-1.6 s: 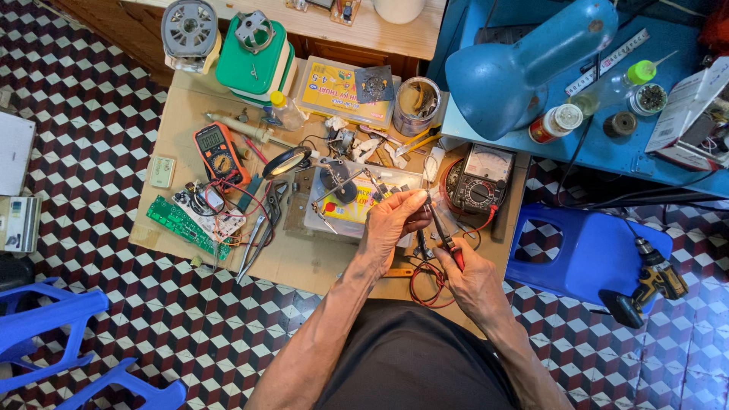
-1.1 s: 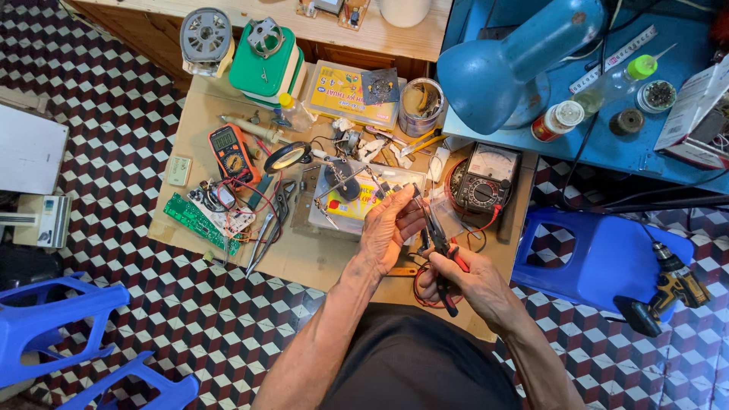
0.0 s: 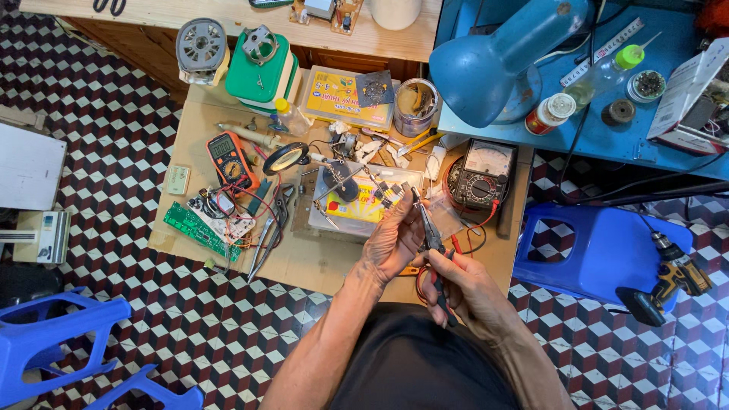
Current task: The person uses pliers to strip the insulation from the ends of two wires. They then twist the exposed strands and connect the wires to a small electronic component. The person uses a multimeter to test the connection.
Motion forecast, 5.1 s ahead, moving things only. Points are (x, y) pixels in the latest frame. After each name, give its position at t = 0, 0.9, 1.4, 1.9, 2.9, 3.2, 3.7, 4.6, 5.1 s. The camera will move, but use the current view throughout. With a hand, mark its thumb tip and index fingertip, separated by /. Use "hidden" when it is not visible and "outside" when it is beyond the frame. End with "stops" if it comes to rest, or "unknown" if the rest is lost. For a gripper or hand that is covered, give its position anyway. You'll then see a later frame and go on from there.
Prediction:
right hand: (439, 252)/(419, 266) (451, 254)/(425, 266) (454, 250)/(429, 266) (447, 253)/(419, 260) stops

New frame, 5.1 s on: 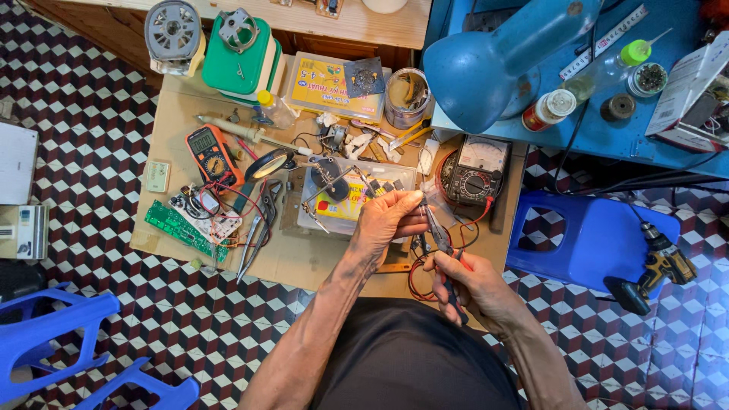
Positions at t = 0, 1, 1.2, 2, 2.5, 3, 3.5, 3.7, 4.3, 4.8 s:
right hand: (442, 254)/(427, 267) (442, 254)/(443, 248) (444, 255)/(445, 245) (443, 253)/(445, 246) (439, 254)/(442, 257) (444, 250)/(436, 266) (437, 255)/(439, 259) (438, 253)/(438, 254) (433, 253)/(434, 257) (437, 248)/(439, 252)

